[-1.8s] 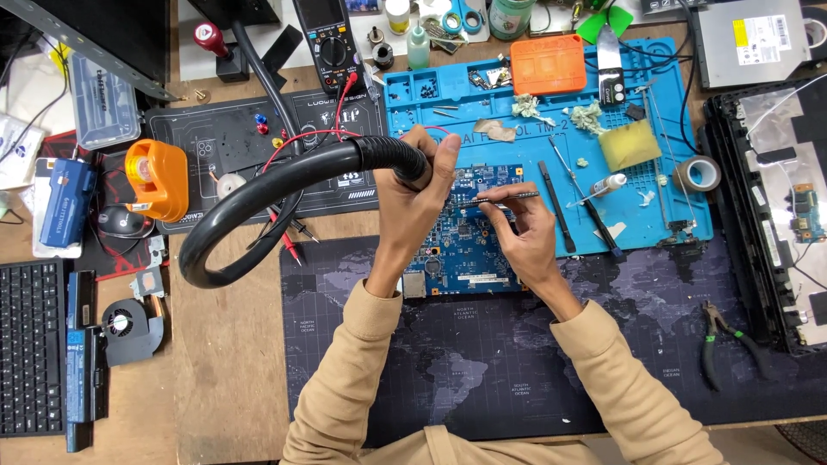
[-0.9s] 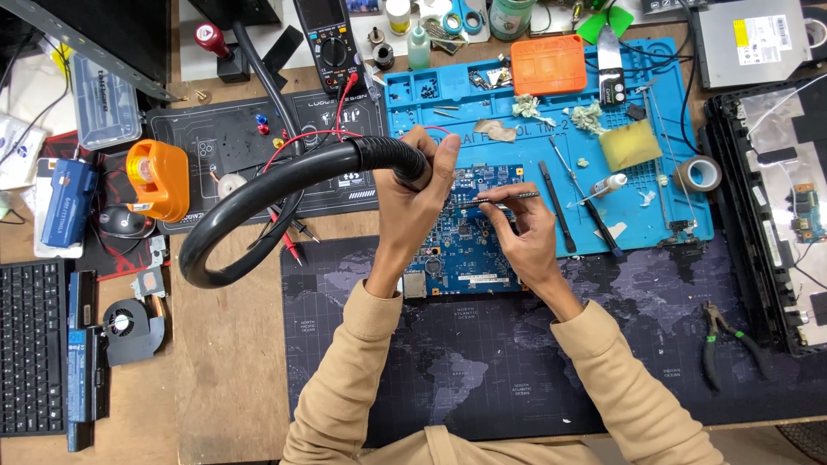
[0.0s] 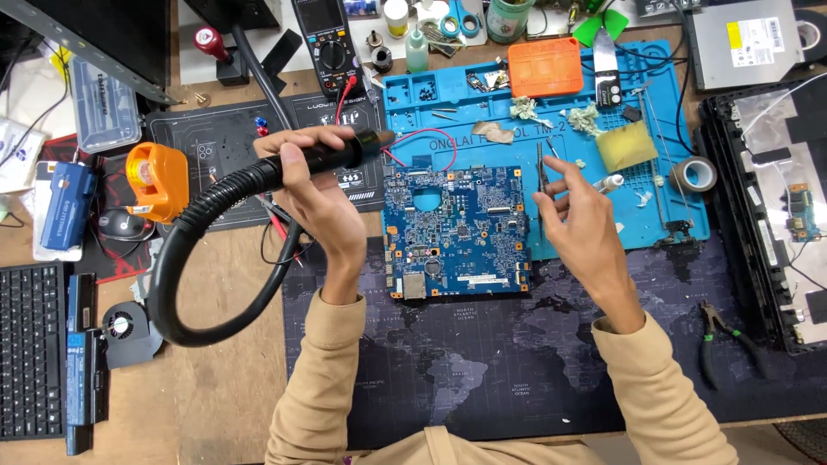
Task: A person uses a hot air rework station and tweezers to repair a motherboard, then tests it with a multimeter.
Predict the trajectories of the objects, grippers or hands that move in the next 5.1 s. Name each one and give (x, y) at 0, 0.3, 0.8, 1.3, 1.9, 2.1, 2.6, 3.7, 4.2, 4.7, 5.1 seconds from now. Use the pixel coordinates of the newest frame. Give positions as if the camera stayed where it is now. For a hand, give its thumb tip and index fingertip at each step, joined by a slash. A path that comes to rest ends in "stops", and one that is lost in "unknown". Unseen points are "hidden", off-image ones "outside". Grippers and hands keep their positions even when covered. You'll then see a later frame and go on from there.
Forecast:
black hot air gun with hose: (326, 156) (304, 152) (273, 171) (224, 150) (110, 77) (112, 66) outside outside stops
metal tweezers: (540, 173) (527, 211) stops
red and black multimeter probes: (280, 226) (280, 226) (280, 226) (280, 226) (280, 226) (280, 226) (280, 226) (285, 215) (255, 120) (326, 132) outside
left hand: (285, 146)/(311, 145) (258, 151)/(288, 146) (231, 191)/(227, 145) (206, 245)/(190, 216) (109, 142)/(86, 144) (108, 126)/(87, 133) (137, 57)/(126, 62) (195, 141)/(182, 111) (222, 160)/(223, 143) (360, 154)/(325, 105) (309, 139)/(309, 164)
right hand: (540, 198)/(547, 163) (523, 210)/(526, 181) (261, 197)/(252, 201) (185, 159)/(213, 167) (279, 328)/(275, 310) (295, 304)/(275, 301) (286, 284)/(283, 271) (268, 224)/(289, 196) (238, 124)/(243, 127) (297, 120)/(291, 147) outside

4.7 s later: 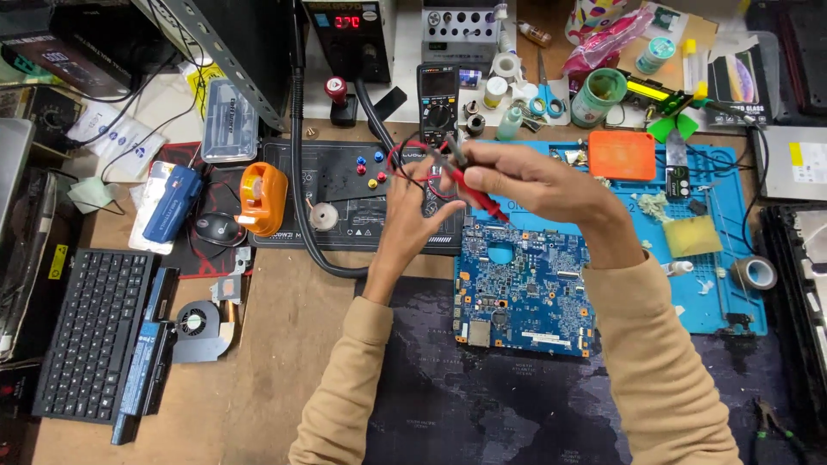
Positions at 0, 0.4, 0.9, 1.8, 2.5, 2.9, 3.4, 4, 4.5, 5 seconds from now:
red and black multimeter probes: (470, 185) (586, 91) (513, 113) (467, 156) (443, 159) stops
left hand: (461, 202)/(438, 156) (426, 184)/(421, 205) (369, 115)/(379, 119) (377, 122)/(359, 109) (331, 195)/(344, 152) (364, 204)/(377, 183) (212, 287)/(193, 274) (159, 313)/(116, 323) (174, 309)/(124, 320) (178, 313)/(128, 320)
right hand: (467, 175)/(443, 193) (589, 84)/(569, 83) (521, 130)/(503, 95) (452, 161)/(472, 130) (421, 204)/(431, 163) (415, 237)/(406, 215) (242, 307)/(231, 297) (196, 341)/(181, 328) (209, 334)/(196, 322) (204, 265)/(187, 253)

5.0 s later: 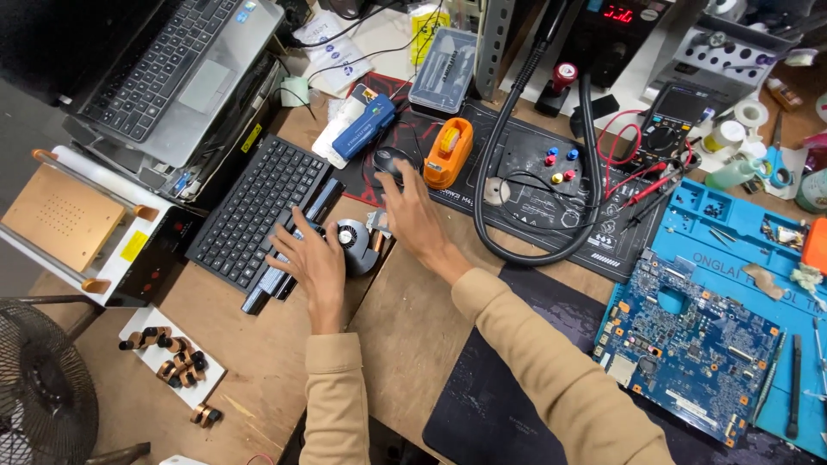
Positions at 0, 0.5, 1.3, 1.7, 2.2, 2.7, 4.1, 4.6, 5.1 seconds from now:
small crumpled cleaning wad: (808, 276) (808, 276) (808, 276) (808, 276) (808, 276) (808, 276) (808, 276) (801, 276) (796, 292)
left hand: (332, 224)/(294, 212) (334, 225)/(296, 212) (336, 222)/(298, 211) (335, 222)/(296, 210) (333, 220)/(294, 210) (347, 218)/(306, 205) (725, 312)/(729, 291) (778, 322)/(783, 303) (820, 322)/outside
right hand: (386, 192)/(376, 175) (384, 174)/(374, 154) (379, 176)/(373, 156) (377, 177)/(372, 156) (369, 180)/(374, 152) (378, 193)/(378, 172) (824, 299)/outside (802, 281)/(807, 279) (810, 299)/(813, 287)

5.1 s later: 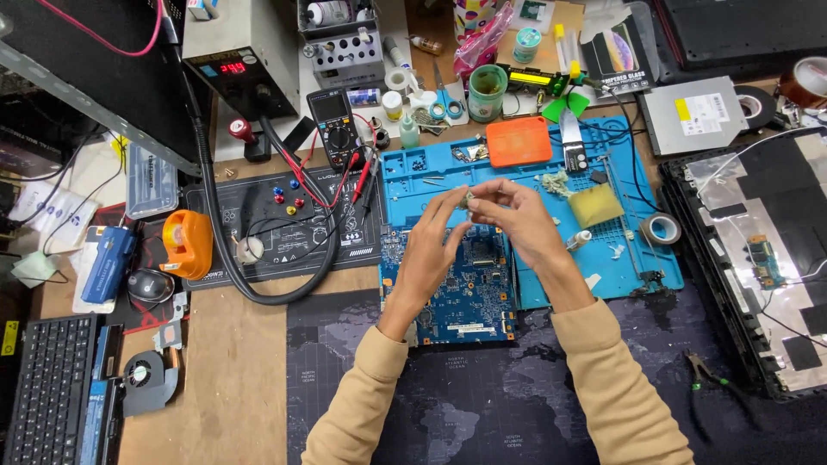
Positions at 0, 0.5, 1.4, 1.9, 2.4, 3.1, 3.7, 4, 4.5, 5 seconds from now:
small crumpled cleaning wad: (470, 199) (453, 199) (474, 161) (462, 205) (447, 254) (444, 257) (441, 258) (440, 257) (442, 256) (453, 231)
small pale green squeeze bottle: (408, 130) (408, 130) (406, 129) (402, 209) (405, 256) (406, 256) (405, 254) (404, 254) (405, 253) (414, 228)
left hand: (469, 220)/(470, 186) (455, 199)/(453, 195) (418, 131)/(406, 112) (412, 216)/(419, 179) (407, 267)/(412, 243) (400, 262)/(411, 246) (397, 261)/(408, 245) (396, 260)/(406, 245) (395, 259)/(406, 245) (422, 234)/(424, 214)
right hand: (468, 203)/(472, 190) (458, 205)/(451, 185) (472, 159)/(469, 144) (461, 205)/(457, 190) (447, 258)/(443, 242) (448, 262)/(439, 244) (448, 260)/(437, 244) (448, 261)/(437, 245) (450, 259)/(439, 244) (455, 234)/(447, 218)

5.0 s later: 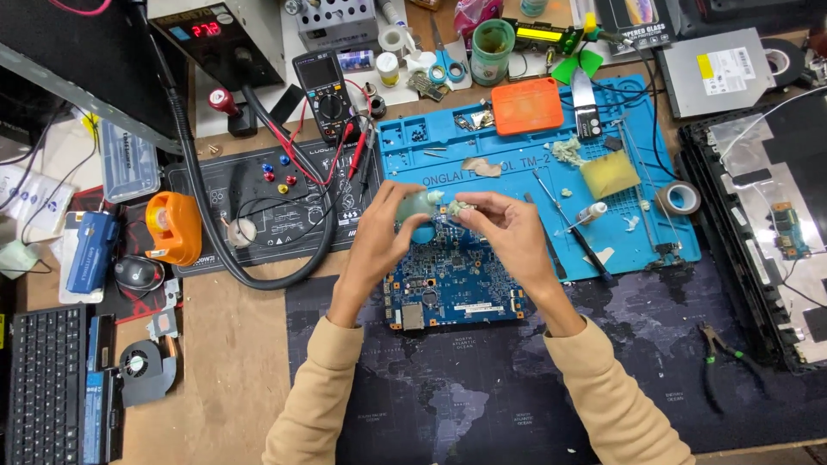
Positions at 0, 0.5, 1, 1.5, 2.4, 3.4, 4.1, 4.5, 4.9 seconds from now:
small crumpled cleaning wad: (459, 208) (477, 191) (465, 220) (445, 239) (445, 259) (439, 226) (444, 226) (442, 219) (436, 240)
small pale green squeeze bottle: (417, 205) (440, 118) stops
left hand: (426, 212)/(427, 190) (446, 120)/(437, 99) (410, 156)/(407, 142) (380, 196)/(388, 188) stops
right hand: (462, 212)/(453, 194) (484, 196)/(477, 178) (474, 221)/(461, 210) (450, 241)/(447, 242) (443, 256)/(450, 258) (439, 224)/(441, 221) (444, 230)/(444, 229) (442, 226)/(444, 223) (437, 241)/(438, 240)

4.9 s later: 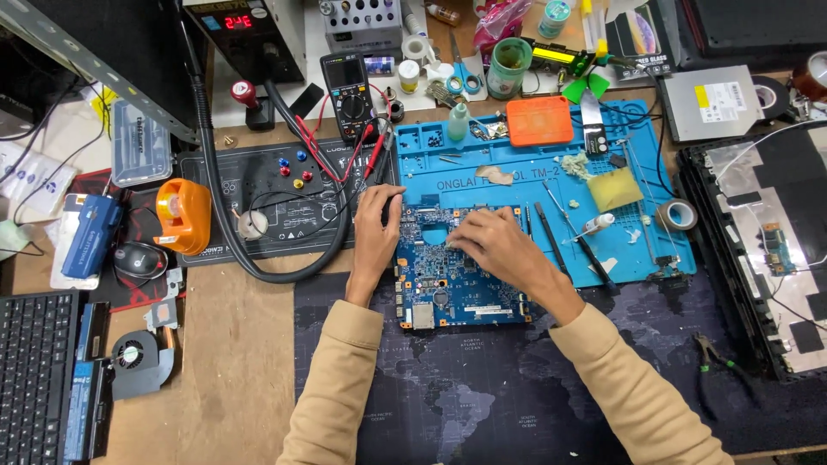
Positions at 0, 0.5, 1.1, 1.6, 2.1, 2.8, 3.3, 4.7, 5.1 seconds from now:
small crumpled cleaning wad: (451, 240) (455, 220) (459, 228) (466, 215) (451, 229) (487, 220) (463, 239) (474, 233) (461, 229)
right hand: (452, 240)/(453, 241) (456, 224)/(458, 222) (461, 227)/(461, 226) (469, 211)/(473, 214) (451, 225)/(457, 228) (487, 218)/(491, 216) (467, 238)/(462, 239) (478, 225)/(473, 226) (464, 227)/(462, 228)

